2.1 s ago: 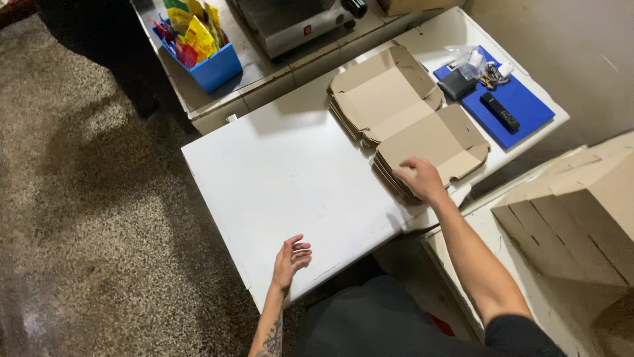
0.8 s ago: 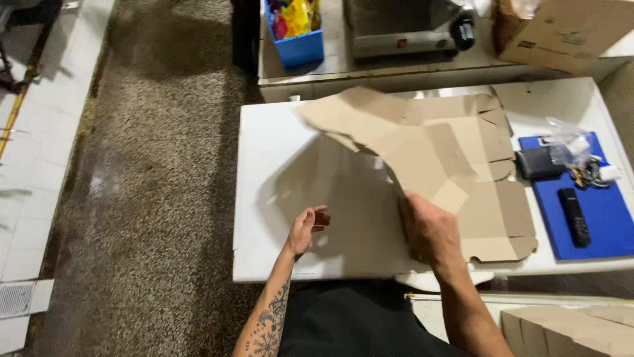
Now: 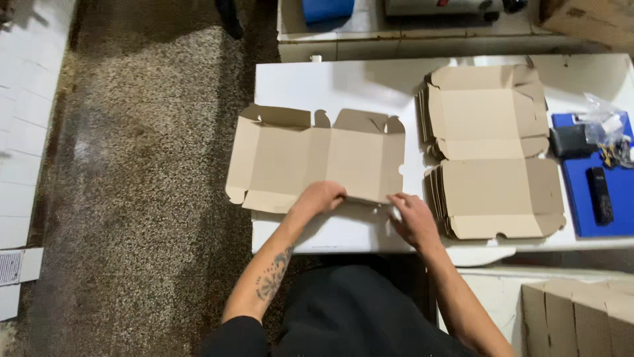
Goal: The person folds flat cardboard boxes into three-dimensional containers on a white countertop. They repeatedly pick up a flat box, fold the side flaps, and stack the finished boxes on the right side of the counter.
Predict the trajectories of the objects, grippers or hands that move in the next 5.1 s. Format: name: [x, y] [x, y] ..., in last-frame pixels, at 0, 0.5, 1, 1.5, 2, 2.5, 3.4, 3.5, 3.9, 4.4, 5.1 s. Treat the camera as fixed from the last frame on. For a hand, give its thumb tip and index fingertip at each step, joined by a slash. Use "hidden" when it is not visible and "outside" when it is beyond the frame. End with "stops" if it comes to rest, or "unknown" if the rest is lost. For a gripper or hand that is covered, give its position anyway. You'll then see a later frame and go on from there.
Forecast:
brown cardboard clamshell box: [319, 159] [316, 160] [311, 160] [309, 157] [306, 160] [308, 160] [311, 153] [309, 153] [309, 152] [311, 154] [330, 142]
left hand: [343, 201]/[345, 198] [341, 190]/[341, 190] [349, 196]/[351, 196] [339, 204]/[355, 198] [356, 179]/[347, 167] [371, 169]/[363, 162] [372, 172]/[367, 150] [373, 172]/[367, 150] [380, 169]/[371, 149] [288, 178]/[300, 166] [289, 181]/[294, 176]
right hand: [388, 217]/[383, 198] [397, 206]/[394, 203] [385, 199]/[387, 198] [375, 200]/[377, 197] [375, 179]/[388, 172] [392, 199]/[395, 197] [379, 188]/[379, 187] [376, 184]/[376, 184] [383, 191]/[383, 189] [386, 173]/[386, 164] [335, 195]/[330, 180]

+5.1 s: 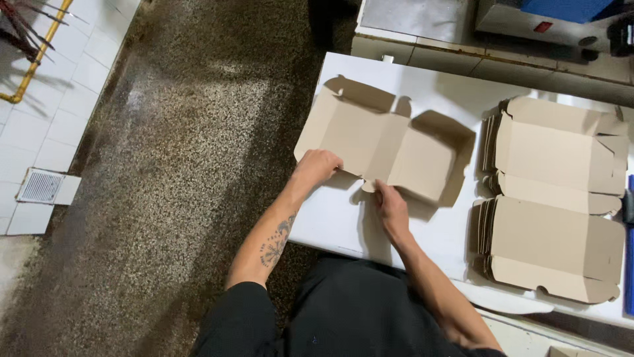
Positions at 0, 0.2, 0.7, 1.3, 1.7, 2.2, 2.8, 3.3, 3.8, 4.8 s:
brown cardboard clamshell box: [386, 145] [385, 134] [386, 129] [377, 129] [375, 129] [374, 133] [376, 132] [382, 128] [393, 137] [413, 140]
left hand: [334, 173]/[339, 169] [347, 174]/[350, 169] [356, 173]/[364, 166] [357, 174]/[371, 163] [355, 172]/[372, 161] [342, 185]/[346, 169] [328, 184]/[324, 185] [340, 186]/[334, 179] [328, 178]/[341, 168] [379, 159]/[374, 164]
right hand: [377, 199]/[376, 182] [392, 181]/[389, 175] [396, 169]/[393, 167] [379, 169]/[377, 168] [378, 169]/[376, 163] [372, 178]/[366, 169] [362, 182]/[361, 179] [368, 185]/[370, 182] [437, 185]/[434, 167] [414, 221]/[410, 215]

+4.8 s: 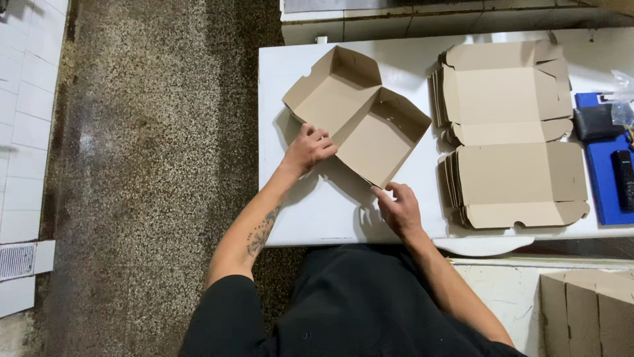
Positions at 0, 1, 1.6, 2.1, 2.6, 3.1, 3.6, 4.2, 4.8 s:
brown cardboard clamshell box: [358, 116] [355, 115] [357, 112] [356, 114] [349, 104] [355, 138] [355, 137] [534, 211] outside
left hand: [332, 144]/[328, 150] [341, 148]/[343, 151] [353, 150]/[353, 152] [351, 160]/[336, 168] [315, 139]/[295, 111] [308, 166]/[329, 154] [341, 175]/[326, 149] [467, 198]/[473, 171] outside
right hand: [382, 195]/[376, 190] [396, 175]/[396, 175] [387, 171]/[386, 171] [412, 157]/[425, 152] [385, 173]/[397, 158] [414, 162]/[425, 133] [389, 147]/[397, 144] [569, 300]/[608, 300] outside

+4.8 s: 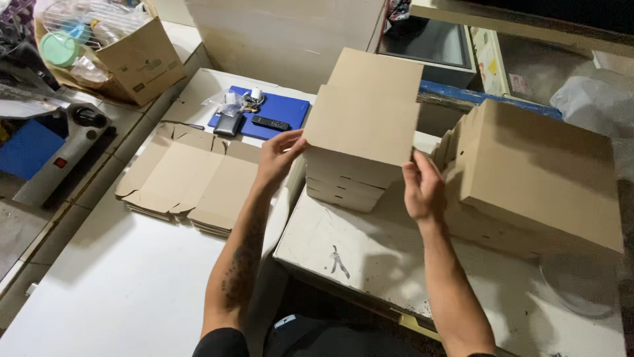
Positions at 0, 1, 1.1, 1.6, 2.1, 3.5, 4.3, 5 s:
brown cardboard clamshell box: [362, 126] [380, 124] [380, 124] [380, 124] hidden hidden hidden hidden
brown cardboard clamshell box: [193, 178] [193, 178] [193, 178] [193, 178] [196, 171] [94, 322] [108, 310] [102, 317]
left hand: [309, 140]/[305, 128] [253, 188]/[256, 185] [224, 227]/[228, 227] [184, 302]/[187, 298] [183, 318]/[184, 316] [149, 339]/[137, 331] [151, 344]/[147, 336] outside
right hand: [407, 162]/[410, 148] [379, 212]/[378, 209] [344, 233]/[344, 232] [207, 227]/[209, 214] [208, 212]/[213, 210] [178, 296]/[169, 300] [193, 268]/[191, 264] [162, 335]/[136, 338]

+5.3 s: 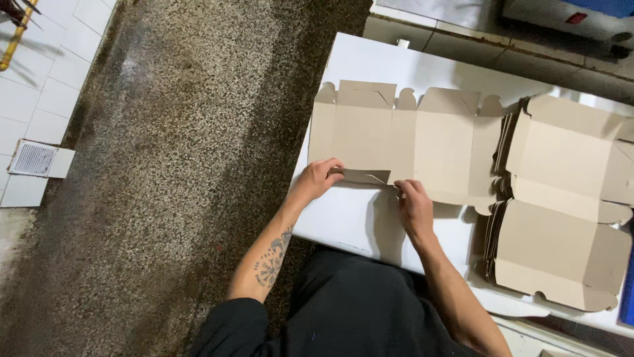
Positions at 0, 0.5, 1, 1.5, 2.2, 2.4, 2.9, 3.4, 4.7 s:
brown cardboard clamshell box: [404, 147] [408, 139] [405, 136] [411, 135] [416, 131] [396, 114] [393, 142] [408, 140] [397, 160]
left hand: [342, 178]/[343, 171] [358, 186]/[360, 182] [325, 192]/[330, 189] [355, 181]/[352, 182] [362, 185]/[363, 175] [375, 214]/[389, 198] [341, 181]/[357, 174] [390, 181]/[385, 179] [387, 204]/[388, 194]
right hand: [402, 193]/[395, 183] [393, 183]/[392, 185] [400, 188]/[392, 185] [410, 182]/[401, 173] [406, 181]/[399, 169] [425, 176]/[416, 162] [385, 232]/[377, 202] [433, 218]/[432, 219] [434, 213]/[448, 222]

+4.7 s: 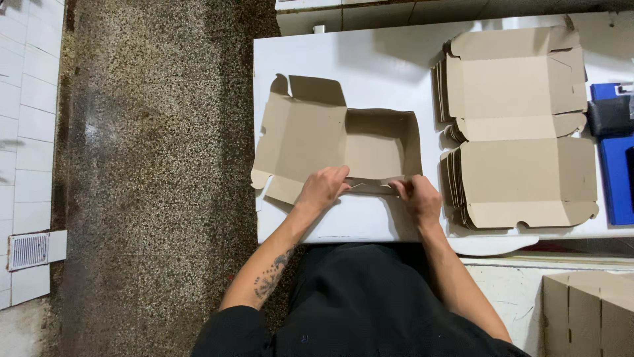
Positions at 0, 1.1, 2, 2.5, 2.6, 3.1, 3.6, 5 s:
brown cardboard clamshell box: [339, 144] [344, 135] [345, 133] [344, 133] [345, 135] [338, 133] [352, 124] [368, 124]
left hand: [347, 188]/[343, 178] [356, 176]/[356, 179] [356, 177]/[352, 174] [297, 169]/[292, 174] [263, 171]/[262, 181] [283, 175]/[266, 173] [294, 167]/[296, 155] [333, 134]/[337, 144]
right hand: [394, 182]/[410, 186] [394, 188]/[391, 187] [399, 182]/[399, 178] [410, 180]/[409, 175] [418, 175]/[415, 170] [406, 172]/[414, 145] [340, 196]/[334, 177] [354, 148]/[348, 146]

